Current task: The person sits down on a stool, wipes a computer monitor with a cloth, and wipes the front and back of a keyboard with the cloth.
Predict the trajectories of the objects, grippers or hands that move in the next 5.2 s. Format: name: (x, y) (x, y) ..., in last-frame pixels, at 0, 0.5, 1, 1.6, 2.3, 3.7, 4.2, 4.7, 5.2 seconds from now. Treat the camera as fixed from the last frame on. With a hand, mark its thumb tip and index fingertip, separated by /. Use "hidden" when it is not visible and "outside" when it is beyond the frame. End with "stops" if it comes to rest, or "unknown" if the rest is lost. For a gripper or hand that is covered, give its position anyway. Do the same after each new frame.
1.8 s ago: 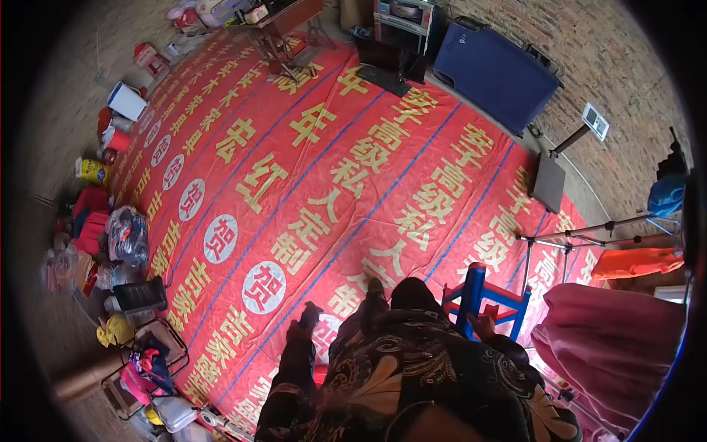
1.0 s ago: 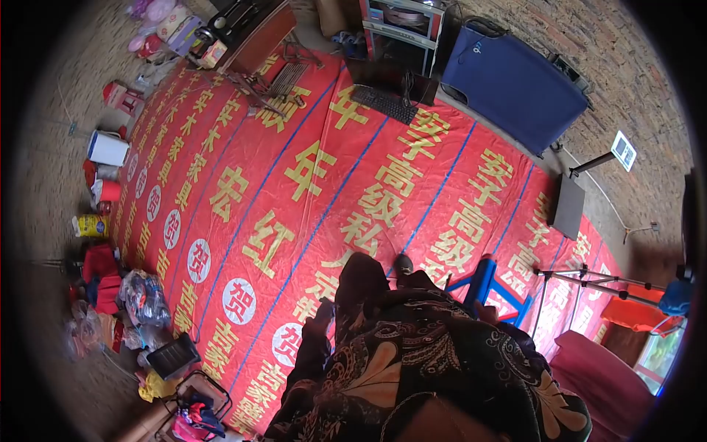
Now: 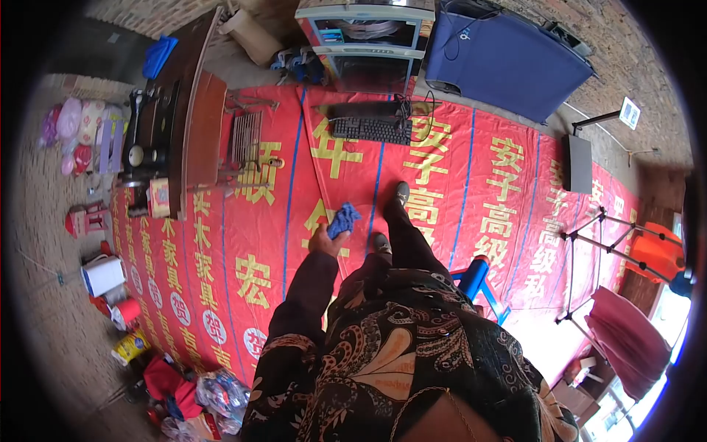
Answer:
blue plastic stool: (481, 287) (470, 269) (407, 268) (345, 229) (358, 228) (359, 222) stops
blue cloth: (344, 220) (359, 173) (337, 170) (329, 169) (333, 152) (364, 196) (360, 196) (360, 184) (368, 187)
left hand: (349, 233)/(329, 229) (360, 185)/(345, 173) (332, 177)/(326, 166) (325, 176)/(323, 162) (331, 159)/(328, 146) (359, 202)/(353, 198) (358, 206)/(354, 202) (347, 169)/(354, 171) (366, 182)/(368, 187)
right hand: (459, 300)/(460, 291) (445, 277)/(444, 292) (385, 277)/(386, 275) (368, 259)/(368, 260) (385, 250)/(384, 252) (405, 219)/(407, 211) (366, 197)/(362, 193) (368, 199)/(370, 196) (358, 198)/(370, 187)

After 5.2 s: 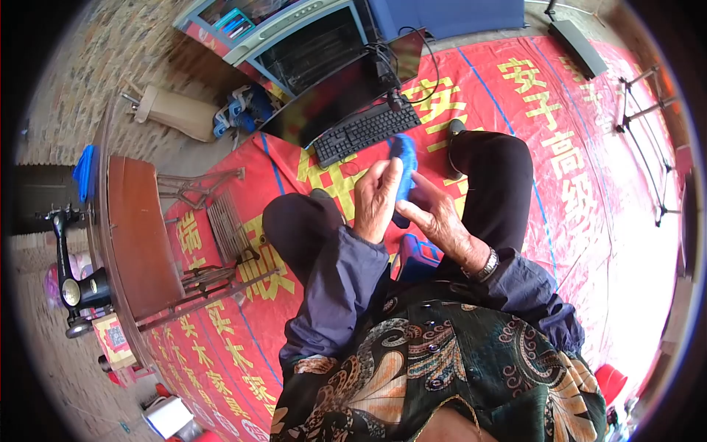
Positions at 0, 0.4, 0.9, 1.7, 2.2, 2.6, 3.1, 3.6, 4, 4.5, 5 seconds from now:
blue cloth: (403, 171) (398, 192) (392, 146) (373, 122) (373, 122) (366, 144) (367, 135) (373, 158) (376, 158) (363, 102) (376, 71)
black computer monitor: (342, 93) (342, 93) (342, 93) (338, 90) (337, 92) (335, 88) (345, 91) (356, 103) (356, 101) (368, 86) (364, 91)
black keyboard: (367, 131) (367, 131) (367, 131) (367, 131) (367, 131) (367, 131) (372, 131) (383, 133) (382, 125) stops
left hand: (395, 159)/(404, 173) (388, 163)/(389, 162) (275, 116)/(255, 119) (281, 117)/(271, 114) (279, 118)/(275, 119) (282, 115)/(277, 117) (296, 118)/(285, 128) (327, 152)/(318, 162) (324, 154)/(312, 160) (347, 122)/(346, 101) (345, 121)/(343, 106)
right hand: (398, 204)/(407, 176) (401, 195)/(398, 196) (394, 151)/(396, 157) (372, 125)/(379, 136) (372, 124)/(378, 136) (365, 148)/(373, 157) (365, 143)/(375, 152) (373, 170)/(383, 173) (369, 157)/(379, 168) (356, 106)/(367, 115) (374, 71)/(381, 81)

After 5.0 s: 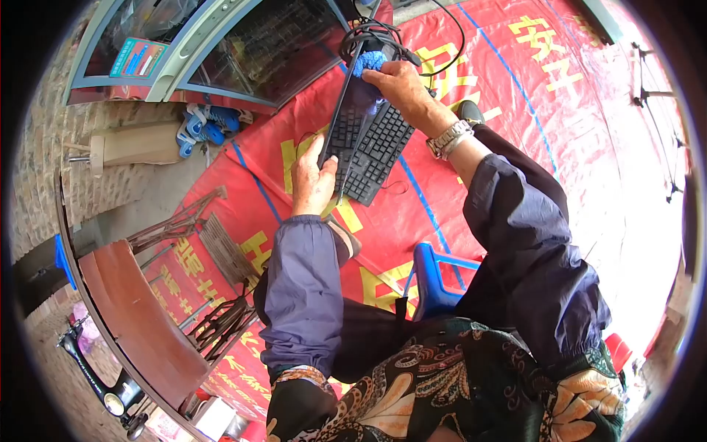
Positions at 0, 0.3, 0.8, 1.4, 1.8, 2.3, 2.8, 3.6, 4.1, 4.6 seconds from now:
blue cloth: (368, 73) (358, 123) (371, 81) (362, 92) (353, 147) (355, 140) (376, 96) (339, 203) (355, 125) (359, 152)
left hand: (333, 161)/(325, 135) (333, 159)/(327, 134) (336, 160)/(332, 133) (333, 141)/(330, 136) (315, 133)/(325, 144) (336, 144)/(329, 140) (337, 144)/(332, 136) (332, 143)/(327, 140) (318, 139)/(319, 138) (328, 142)/(324, 139)
right hand: (365, 75)/(377, 88) (350, 126)/(368, 132) (366, 82)/(378, 94) (357, 98)/(378, 108) (328, 182)/(342, 183) (345, 149)/(355, 154) (370, 97)/(374, 105) (323, 221)/(334, 225) (341, 140)/(357, 146) (341, 179)/(350, 183)

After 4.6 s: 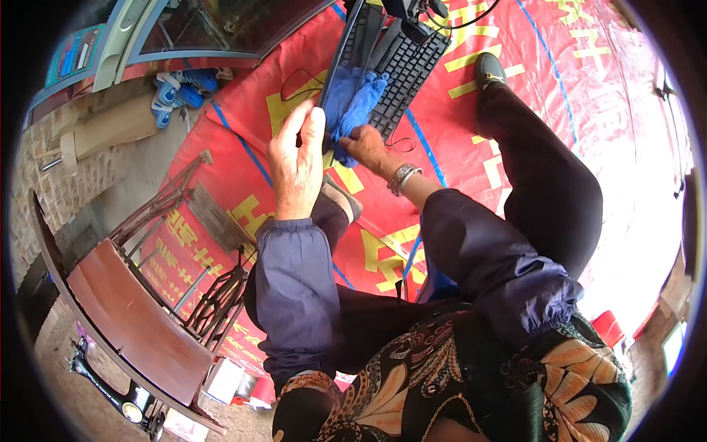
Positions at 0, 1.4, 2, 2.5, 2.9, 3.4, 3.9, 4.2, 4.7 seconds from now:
blue cloth: (360, 108) (317, 213) (330, 88) (316, 192) (339, 65) (346, 78) (366, 320) (420, 324) (422, 342)
black computer monitor: (348, 53) (331, 112) (315, 141) (335, 98) (321, 116) (320, 119) (332, 136) stops
left hand: (320, 110)/(314, 102) (242, 212)/(282, 181) (240, 217)/(283, 181) (233, 216)/(277, 182) (249, 202)/(287, 177) (241, 209)/(285, 175) (224, 237)/(257, 194) (294, 272)/(301, 255) (365, 317)/(400, 288)
right hand: (339, 141)/(349, 145) (295, 248)/(307, 234) (307, 105)/(337, 92) (297, 241)/(305, 235) (313, 84)/(341, 75) (300, 144)/(324, 135) (366, 324)/(375, 312) (420, 330)/(414, 321) (449, 377)/(435, 363)

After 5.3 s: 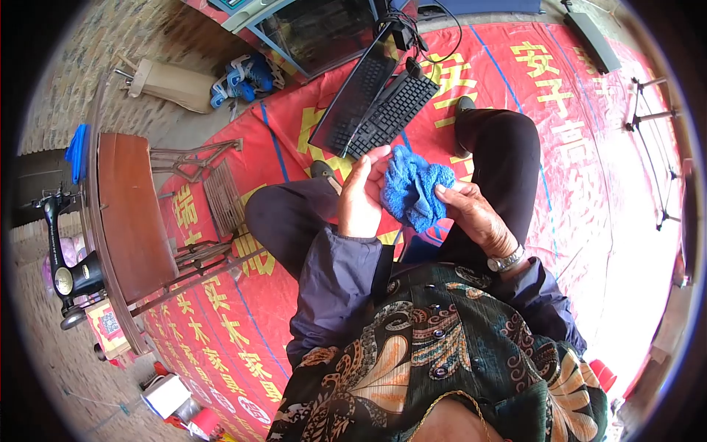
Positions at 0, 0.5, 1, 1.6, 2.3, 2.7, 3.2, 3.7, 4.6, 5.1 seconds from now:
blue cloth: (415, 188) (429, 187) (415, 185) (386, 159) (319, 95) (350, 108) (442, 36) (433, 51) (425, 52) (422, 54)
left hand: (360, 155)/(385, 147) (372, 170)/(393, 171) (396, 176)/(399, 161) (374, 166)/(382, 148) (293, 120)/(291, 116) (336, 67)/(326, 65) (418, 11)/outside (426, 10)/outside (397, 26)/(404, 14) (393, 28)/(402, 19)
right hand: (442, 188)/(428, 196) (430, 218)/(426, 211) (427, 212)/(425, 202) (380, 173)/(388, 138) (320, 111)/(322, 97) (350, 112)/(349, 102) (444, 38)/(441, 38) (438, 58)/(432, 53) (429, 57)/(428, 59) (424, 59)/(421, 54)

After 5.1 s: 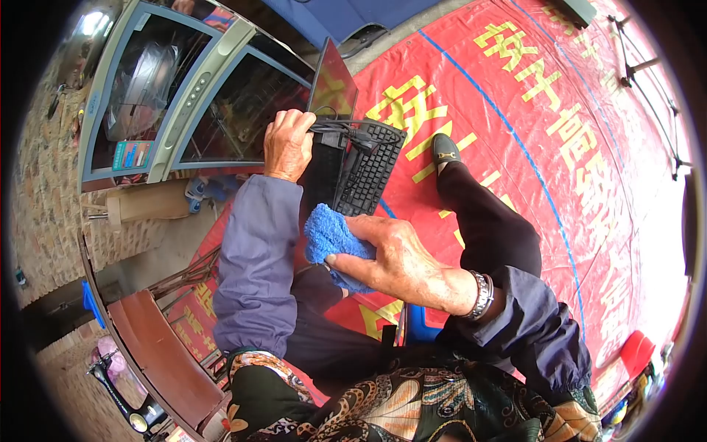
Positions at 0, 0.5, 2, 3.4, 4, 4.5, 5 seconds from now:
blue cloth: (335, 243) (335, 216) (310, 75) (329, 76) (329, 63) (355, 91) (391, 71)
black computer monitor: (325, 144) (325, 142) (328, 124) (315, 126) (317, 125) (323, 132) (325, 127)
left hand: (309, 135)/(313, 119) (305, 140)/(310, 122) (302, 141)/(304, 121) (293, 136)/(298, 106) (296, 138)/(301, 107) (302, 138)/(309, 109) (302, 138)/(303, 105)
right hand: (338, 260)/(335, 236) (338, 238)/(335, 212) (315, 94)/(306, 86) (328, 69)/(329, 66) (323, 55)/(326, 60) (350, 82)/(352, 84) (400, 72)/(386, 62)

